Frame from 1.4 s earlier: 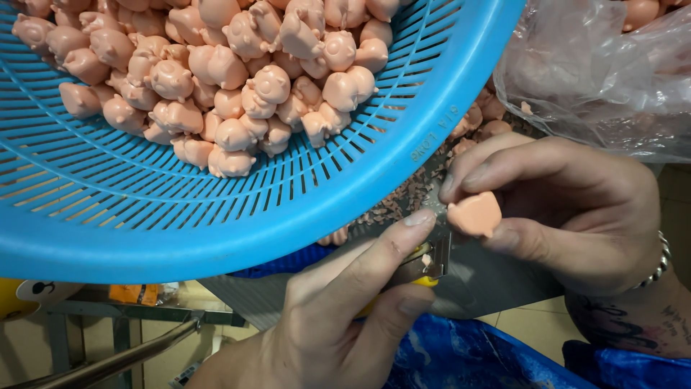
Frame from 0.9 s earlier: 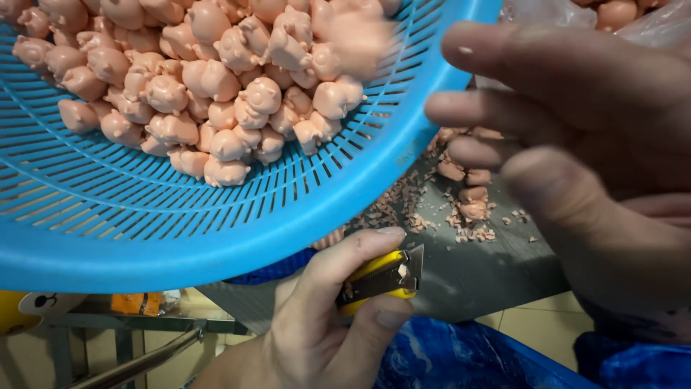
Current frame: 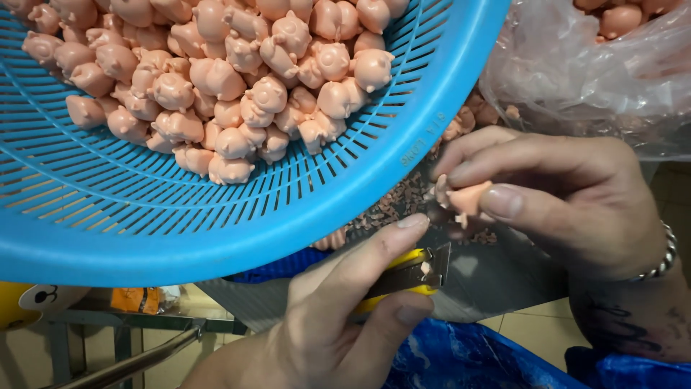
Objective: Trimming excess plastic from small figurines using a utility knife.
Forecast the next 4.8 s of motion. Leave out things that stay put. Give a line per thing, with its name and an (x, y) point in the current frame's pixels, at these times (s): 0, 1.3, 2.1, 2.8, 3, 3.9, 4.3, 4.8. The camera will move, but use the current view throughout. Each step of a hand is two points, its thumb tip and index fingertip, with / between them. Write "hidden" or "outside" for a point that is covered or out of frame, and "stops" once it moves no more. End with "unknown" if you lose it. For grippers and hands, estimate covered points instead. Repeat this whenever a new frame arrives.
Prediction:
yellow utility knife: (408, 274) (423, 278) (431, 269) stops
pink plastic pig figurine: (464, 200) (467, 251) (467, 216) (465, 229) (463, 224) (466, 234) stops
left hand: (421, 304)/(412, 230) (427, 292)/(430, 242) (435, 300)/(435, 226) (433, 300)/(435, 225) (431, 299)/(430, 226) (429, 301)/(434, 227) (423, 299)/(430, 228) (428, 304)/(436, 228)
right hand: (492, 203)/(462, 185) (471, 291)/(460, 234) (493, 260)/(458, 176) (491, 274)/(454, 193) (490, 269)/(452, 189) (483, 270)/(451, 200) stops

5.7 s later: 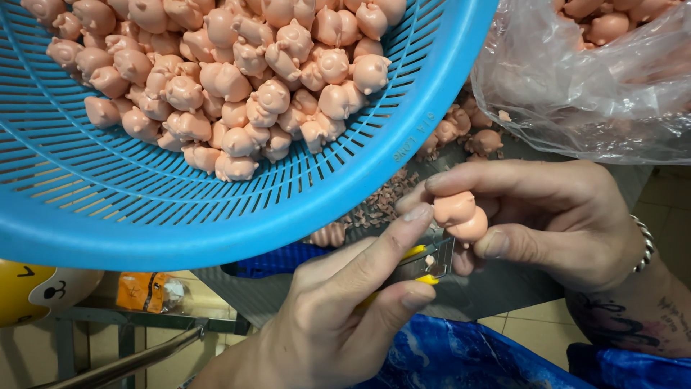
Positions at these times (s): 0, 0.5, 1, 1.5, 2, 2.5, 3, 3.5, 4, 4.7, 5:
yellow utility knife: (425, 263) (427, 259) (423, 259) (410, 252) (407, 249) (412, 245) (418, 249) (430, 244) (435, 245) stops
pink plastic pig figurine: (460, 216) (458, 220) (455, 220) (483, 178) (307, 123) (294, 114) stops
pink plastic pig figurine: hidden hidden hidden (468, 210) (468, 210) (467, 212) (466, 214) (468, 204) (482, 210) (477, 214) (475, 217)
left hand: (423, 292)/(430, 219) (424, 288)/(424, 216) (421, 288)/(419, 215) (414, 278)/(403, 206) (410, 276)/(394, 207) (415, 271)/(399, 203) (418, 278)/(411, 203) (433, 272)/(433, 208) (437, 276)/(435, 203) (437, 273)/(442, 214) (435, 275)/(442, 217)
right hand: (488, 244)/(442, 183) (480, 249)/(445, 186) (479, 250)/(443, 187) (498, 228)/(496, 111) (518, 156)/(493, 119) (460, 223)/(435, 183) (486, 237)/(446, 195) (482, 227)/(449, 179) (479, 245)/(467, 190) (469, 245)/(481, 198) (465, 252)/(479, 201)

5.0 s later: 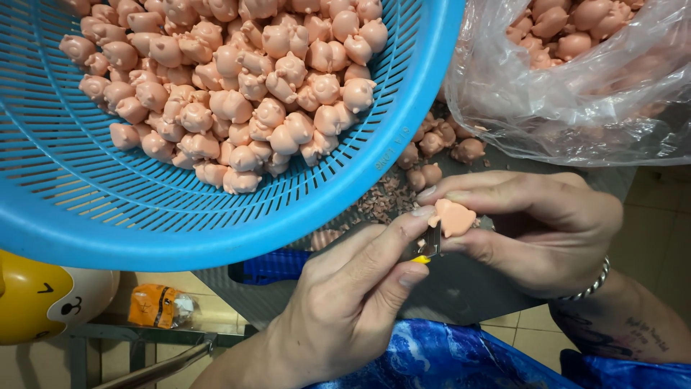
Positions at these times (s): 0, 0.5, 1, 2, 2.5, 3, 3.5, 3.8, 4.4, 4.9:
pink plastic pig figurine: (453, 217) (445, 215) (453, 209) (449, 215) (451, 216) (450, 216) (447, 215) (449, 213) (463, 203) (445, 212)
left hand: (421, 270)/(424, 218) (417, 263)/(417, 209) (422, 273)/(426, 218) (422, 274)/(429, 228) (421, 279)/(434, 232) (422, 276)/(431, 228) (417, 271)/(428, 226) (413, 266)/(421, 221) (414, 280)/(425, 227) (422, 282)/(416, 217)
right hand: (452, 253)/(461, 204) (446, 248)/(452, 203) (475, 252)/(453, 171) (463, 251)/(444, 178) (456, 255)/(441, 189) (456, 244)/(446, 191) (448, 232)/(443, 199) (452, 241)/(443, 189) (475, 235)/(447, 167) (464, 245)/(434, 181)

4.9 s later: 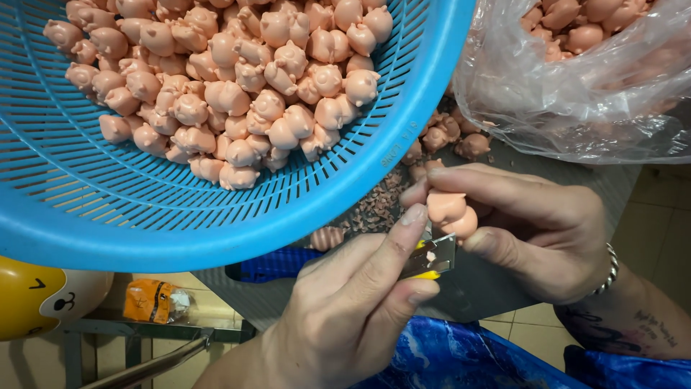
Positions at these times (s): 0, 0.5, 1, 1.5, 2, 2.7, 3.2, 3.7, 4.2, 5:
yellow utility knife: (429, 258) (418, 259) (422, 261) (420, 259) (419, 259) (418, 258) (382, 276) (381, 268) (398, 263) (422, 264)
pink plastic pig figurine: (451, 214) (452, 209) (448, 216) (449, 217) (449, 220) (448, 219) (467, 139) hidden hidden hidden
pink plastic pig figurine: (426, 169) (426, 169) (426, 169) (426, 169) (426, 169) (426, 169) (426, 169) (424, 174) (441, 205) (455, 231)
left hand: (426, 285)/(421, 219) (422, 285)/(405, 210) (426, 284)/(414, 215) (425, 285)/(414, 219) (422, 288)/(413, 222) (416, 286)/(410, 220) (402, 296)/(376, 217) (400, 286)/(380, 217) (414, 281)/(394, 210) (424, 282)/(427, 233)
right hand: (469, 246)/(438, 179) (479, 226)/(437, 183) (461, 250)/(439, 184) (460, 256)/(440, 191) (459, 258)/(444, 199) (458, 257)/(438, 201) (446, 203)/(453, 102) (455, 202)/(437, 157) (446, 238)/(441, 183) (456, 269)/(459, 207)

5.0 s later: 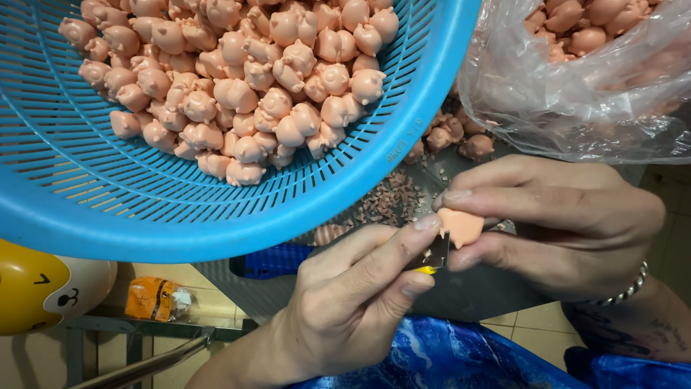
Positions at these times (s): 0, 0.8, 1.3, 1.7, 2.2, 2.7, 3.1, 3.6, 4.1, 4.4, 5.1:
yellow utility knife: (428, 257) (428, 239) (438, 243) (421, 257) (432, 269) (433, 266) (437, 265) (438, 268) (438, 267) (434, 265) (393, 281)
pink plastic pig figurine: (461, 226) (463, 175) (481, 159) (476, 196) (467, 228) (465, 228) (465, 230) (468, 232) (467, 234) (465, 232) (476, 151)
left hand: (429, 275)/(433, 227) (425, 264)/(424, 215) (434, 269)/(435, 213) (432, 275)/(423, 208) (436, 295)/(431, 224) (434, 292)/(432, 226) (434, 291)/(435, 230) (434, 292)/(435, 233) (433, 291)/(437, 233) (430, 292)/(435, 232) (411, 301)/(403, 218)
right hand: (461, 264)/(465, 202) (483, 172)/(451, 148) (509, 153)/(473, 129) (500, 228)/(465, 158) (486, 264)/(451, 194) (486, 265)/(451, 195) (483, 266)/(453, 198) (485, 268)/(457, 205) (487, 268)/(459, 209) (485, 263)/(458, 208) (485, 218)/(519, 69)

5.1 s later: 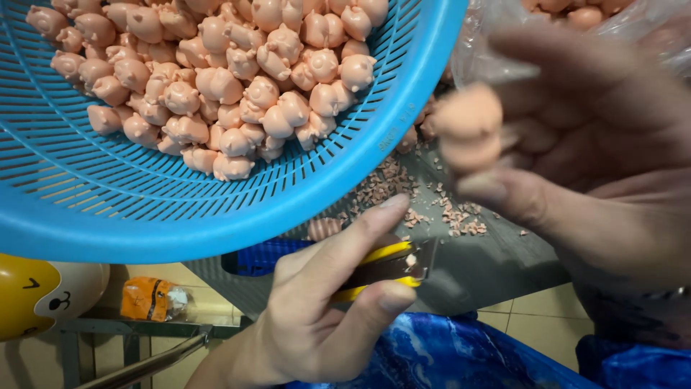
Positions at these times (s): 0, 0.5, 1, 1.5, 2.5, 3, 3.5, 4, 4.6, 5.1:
yellow utility knife: (383, 270) (385, 265) (396, 243) (426, 248) (425, 249) (419, 243) (426, 246) stops
pink plastic pig figurine: (407, 139) (425, 155) (446, 173) (461, 192) (457, 216) (457, 198) (458, 196) (454, 199) (449, 202) (450, 205)
left hand: (403, 291)/(393, 204) (402, 286)/(398, 209) (408, 267)/(397, 191) (427, 274)/(425, 214) (426, 273)/(431, 226) (422, 263)/(419, 206) (426, 267)/(430, 221) (424, 265)/(428, 217) (424, 266)/(430, 220) (422, 265)/(432, 222)
right hand: (480, 202)/(513, 39) (422, 167)/(412, 115) (460, 206)/(454, 135) (469, 231)/(480, 150) (460, 253)/(476, 208) (476, 221)/(477, 158) (486, 205)/(462, 160) (458, 240)/(454, 159) (455, 241)/(450, 162) (455, 240)/(447, 176)

